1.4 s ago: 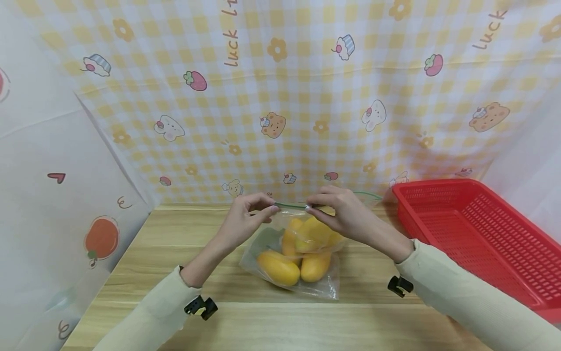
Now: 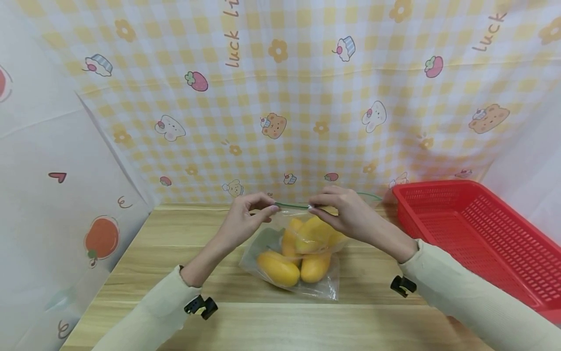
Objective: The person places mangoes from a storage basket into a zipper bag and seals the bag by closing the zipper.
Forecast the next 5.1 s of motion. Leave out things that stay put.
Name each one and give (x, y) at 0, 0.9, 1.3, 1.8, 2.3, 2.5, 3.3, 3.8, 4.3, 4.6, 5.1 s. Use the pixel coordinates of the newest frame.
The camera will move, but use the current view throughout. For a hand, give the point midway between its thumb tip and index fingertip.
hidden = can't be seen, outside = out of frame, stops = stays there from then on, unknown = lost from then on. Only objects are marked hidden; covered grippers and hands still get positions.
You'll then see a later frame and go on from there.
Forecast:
left hand: (276, 210) (274, 196) (275, 194) (273, 194) (272, 195) (272, 195) (271, 180) (273, 172) (265, 179) (261, 182) (261, 184)
right hand: (307, 210) (305, 200) (302, 196) (303, 195) (307, 195) (309, 195) (316, 187) (320, 181) (318, 187) stops

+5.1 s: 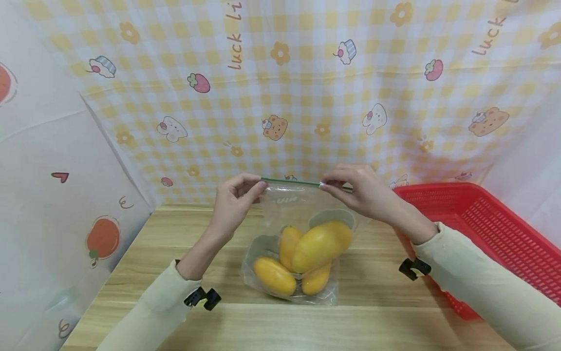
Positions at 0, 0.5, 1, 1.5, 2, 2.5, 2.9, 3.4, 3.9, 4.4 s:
right hand: (319, 189) (318, 192) (319, 194) (321, 193) (323, 193) (326, 194) (327, 193) (330, 195) (334, 195) (335, 194)

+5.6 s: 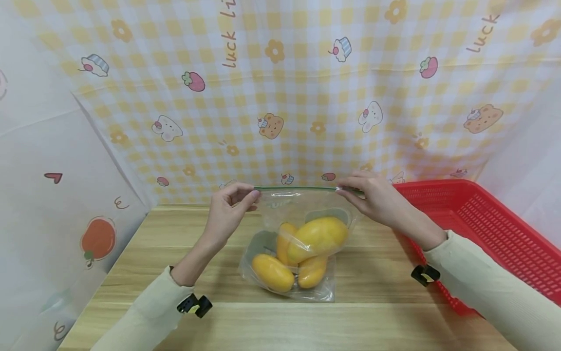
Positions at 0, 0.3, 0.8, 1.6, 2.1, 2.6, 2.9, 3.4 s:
right hand: (334, 192) (334, 193) (337, 193) (341, 194) (342, 195) stops

